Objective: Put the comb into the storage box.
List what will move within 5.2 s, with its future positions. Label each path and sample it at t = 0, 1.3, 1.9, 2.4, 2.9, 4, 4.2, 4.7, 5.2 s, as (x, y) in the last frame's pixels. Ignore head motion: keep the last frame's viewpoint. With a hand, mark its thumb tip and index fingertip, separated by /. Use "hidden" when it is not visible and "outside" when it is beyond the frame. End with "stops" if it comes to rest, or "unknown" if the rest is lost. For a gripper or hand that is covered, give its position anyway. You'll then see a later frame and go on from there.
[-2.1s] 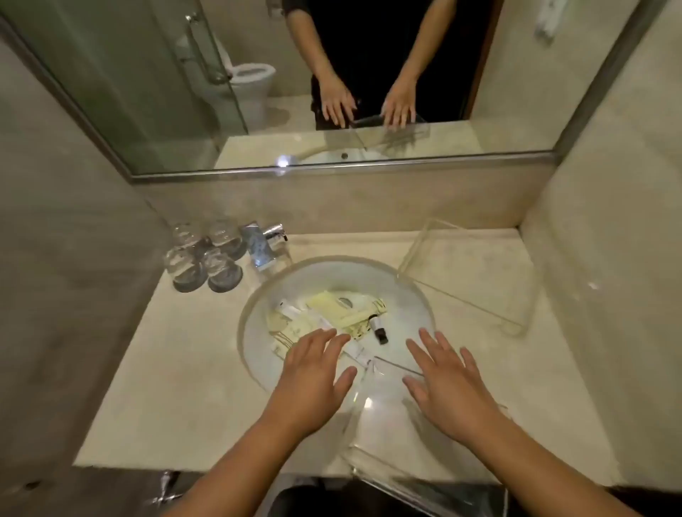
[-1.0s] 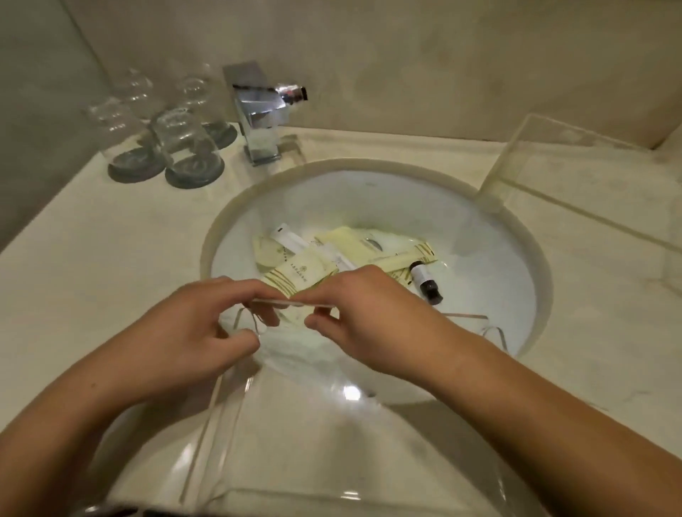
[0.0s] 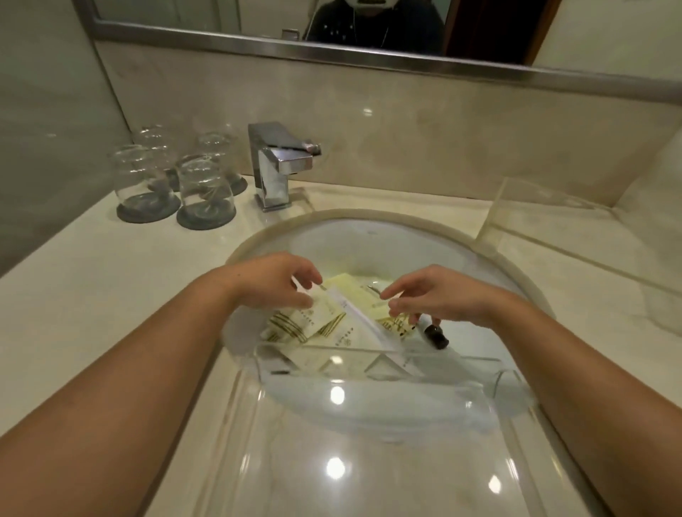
long yellow comb packets: (357, 294) (357, 307) (356, 276) (342, 249) (335, 254) (352, 393) (352, 388) (345, 389) (343, 397)
left hand: (313, 304)/(323, 286) (331, 297)/(333, 301) (325, 268)/(325, 233) (336, 254)/(341, 245) (295, 250)/(298, 244) (330, 438)/(340, 385) (331, 429)/(340, 392) (324, 428)/(329, 399) (325, 298)/(333, 302)
right hand: (391, 302)/(381, 297) (367, 328)/(386, 324) (377, 288)/(374, 298) (370, 268)/(344, 246) (375, 311)/(364, 243) (409, 446)/(378, 389) (403, 434)/(382, 395) (396, 438)/(372, 397) (435, 288)/(420, 283)

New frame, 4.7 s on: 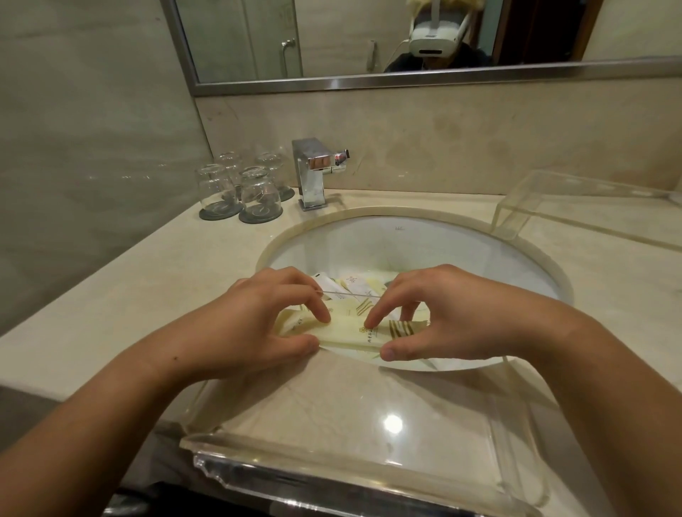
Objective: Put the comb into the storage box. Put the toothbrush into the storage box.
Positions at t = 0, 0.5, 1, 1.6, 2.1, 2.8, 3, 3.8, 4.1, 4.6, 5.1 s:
long yellow comb packet: (378, 285) (378, 285) (378, 285) (378, 285) (385, 290) (378, 241) (361, 225) (335, 309) (346, 325) (345, 338) (345, 338)
long yellow comb packet: (437, 312) (437, 312) (437, 312) (437, 312) (430, 306) (406, 247) (400, 233) (401, 219) (380, 260) (359, 276) (347, 324)
left hand: (321, 342)/(328, 323) (325, 241)/(338, 254) (367, 264)/(373, 265) (382, 283)/(398, 283) (376, 295)/(389, 289) (368, 243)/(370, 240) (346, 229)/(350, 222) (307, 314)/(318, 307) (313, 343)/(324, 328) (318, 283)/(321, 270) (269, 327)/(280, 323)
right hand: (377, 352)/(363, 325) (422, 240)/(411, 238) (408, 288)/(404, 282) (408, 316)/(399, 302) (412, 309)/(407, 304) (417, 250)/(411, 247) (411, 240)/(405, 231) (406, 234)/(412, 222) (382, 266)/(380, 254) (368, 292)/(361, 269) (398, 306)/(388, 308)

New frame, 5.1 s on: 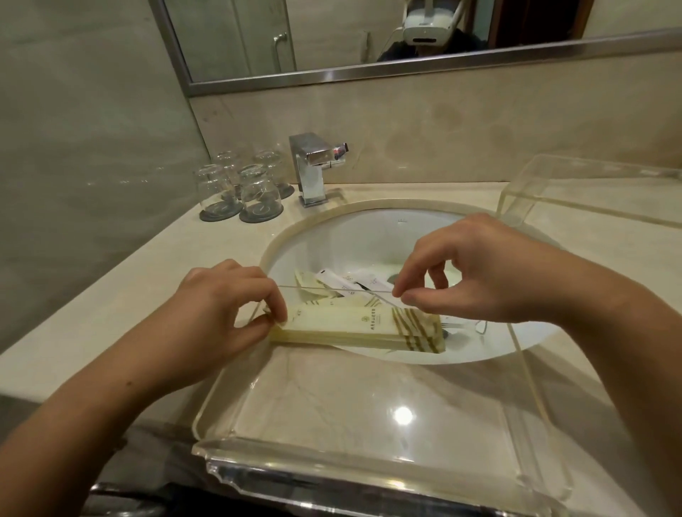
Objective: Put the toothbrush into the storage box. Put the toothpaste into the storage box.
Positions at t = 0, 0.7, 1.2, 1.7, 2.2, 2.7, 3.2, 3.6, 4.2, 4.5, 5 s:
white dental kit packet: (375, 285) (375, 285) (375, 285) (375, 285) (375, 285) (386, 278) (398, 263) (381, 229) (347, 233) (320, 219) (282, 251)
white dental kit packet: (341, 284) (341, 284) (341, 284) (341, 284) (341, 284) (363, 291) (369, 285) (371, 256) (346, 244) (326, 230) (322, 266)
left hand: (276, 327)/(287, 322) (325, 346)/(335, 321) (323, 312)/(328, 292) (326, 232)/(333, 232) (342, 275)/(350, 267) (336, 288)/(351, 274) (340, 274)/(355, 259) (345, 251)/(353, 198) (331, 241)/(329, 182) (305, 239)/(313, 183) (317, 269)/(317, 219)
right hand: (407, 300)/(396, 302) (415, 357)/(398, 315) (403, 295)/(404, 281) (412, 252)/(416, 264) (395, 292)/(397, 278) (404, 308)/(393, 281) (413, 283)/(405, 269) (408, 250)/(398, 249) (390, 248)/(371, 239) (382, 237)/(352, 207) (377, 264)/(338, 238)

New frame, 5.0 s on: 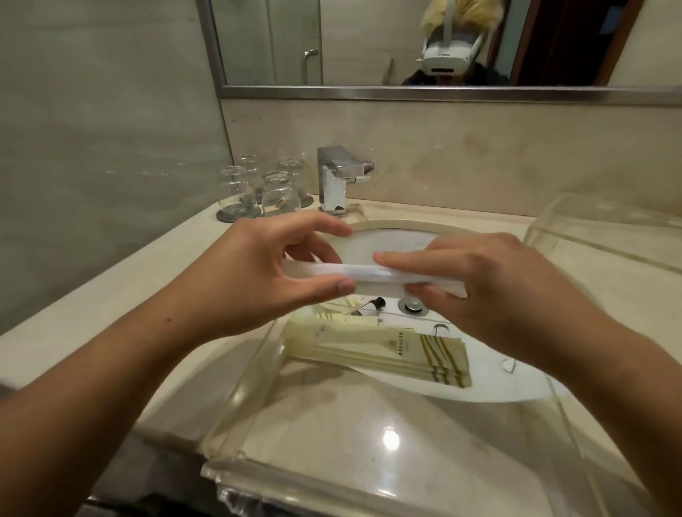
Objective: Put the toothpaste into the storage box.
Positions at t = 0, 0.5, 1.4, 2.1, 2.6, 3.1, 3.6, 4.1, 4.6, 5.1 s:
white dental kit packet: (373, 273) (394, 362) (412, 399) (410, 394) (419, 375) (406, 397) (401, 379) (396, 376) stops
white dental kit packet: (373, 287) (390, 378) (426, 437) (423, 430) (431, 433) (425, 429) (410, 407) (405, 402) (396, 404) (396, 404)
left hand: (352, 286)/(354, 235) (345, 355)/(357, 335) (353, 464)/(341, 414) (351, 445)/(357, 383) (349, 430)/(361, 361) (350, 438)/(351, 400) (354, 410)/(347, 378) (354, 404)/(350, 376) (346, 386)/(347, 361) (331, 243)/(342, 248)
right hand: (412, 288)/(372, 256) (416, 369)/(390, 324) (462, 410)/(452, 383) (458, 433)/(432, 373) (470, 384)/(467, 374) (465, 437)/(437, 379) (447, 465)/(413, 375) (439, 440)/(410, 374) (444, 364)/(426, 345) (464, 265)/(449, 258)

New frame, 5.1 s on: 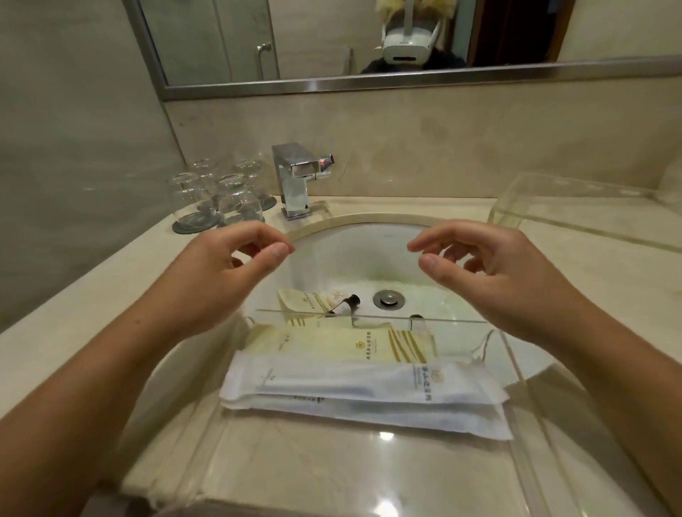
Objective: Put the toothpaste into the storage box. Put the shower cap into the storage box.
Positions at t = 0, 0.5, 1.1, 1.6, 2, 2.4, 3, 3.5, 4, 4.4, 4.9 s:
square yellow shower cap packet: (305, 303) (305, 303) (310, 303) (310, 301) (310, 287) (294, 244) (230, 272) outside outside stops
square yellow shower cap packet: (320, 323) (320, 323) (316, 325) (319, 332) (323, 327) (336, 276) (369, 263) (362, 364) (300, 405) (282, 408) (287, 441)
left hand: (285, 249)/(298, 252) (316, 286)/(326, 272) (312, 317)/(324, 276) (310, 325)/(330, 274) (315, 295)/(335, 256) (306, 248)/(309, 216) (272, 252)/(254, 180) (275, 393)/(299, 359) (270, 345)/(289, 350) (256, 370)/(277, 365) (279, 436)/(298, 404)
right hand: (423, 259)/(408, 252) (362, 293)/(361, 291) (337, 331)/(339, 318) (337, 337)/(337, 325) (345, 320)/(351, 320) (368, 277)/(372, 271) (423, 273)/(423, 263) (427, 381)/(402, 384) outside/(253, 450) (322, 507)/(285, 460) outside/(299, 477)

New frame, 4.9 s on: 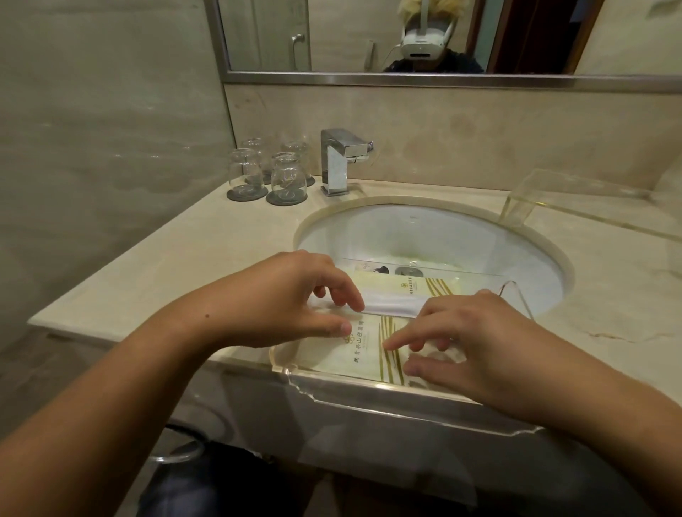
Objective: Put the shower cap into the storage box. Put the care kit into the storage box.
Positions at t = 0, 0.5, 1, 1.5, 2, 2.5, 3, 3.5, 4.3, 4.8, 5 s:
small yellow care kit packet: (354, 267) (354, 267) (354, 267) (354, 267) (354, 267) (362, 283) (361, 285) (361, 269) (407, 225) (443, 250) (449, 267)
small yellow care kit packet: (405, 274) (405, 274) (405, 274) (405, 274) (405, 274) (404, 287) (404, 276) (409, 243) (472, 204) (492, 276) (491, 295)
left hand: (357, 327)/(367, 311) (346, 332)/(359, 315) (352, 296)/(362, 284) (346, 224)/(355, 224) (366, 262)/(372, 258) (350, 291)/(369, 263) (351, 291)/(361, 272) (355, 271)/(353, 266) (396, 221)/(400, 207) (422, 270)/(441, 235) (426, 286)/(453, 230)
right hand: (399, 370)/(374, 350) (384, 366)/(357, 343) (411, 329)/(382, 305) (443, 238)/(434, 235) (409, 270)/(404, 265) (402, 303)/(399, 285) (402, 301)/(406, 278) (411, 251)/(410, 244) (495, 216)/(483, 203) (484, 262)/(481, 229) (475, 280)/(471, 231)

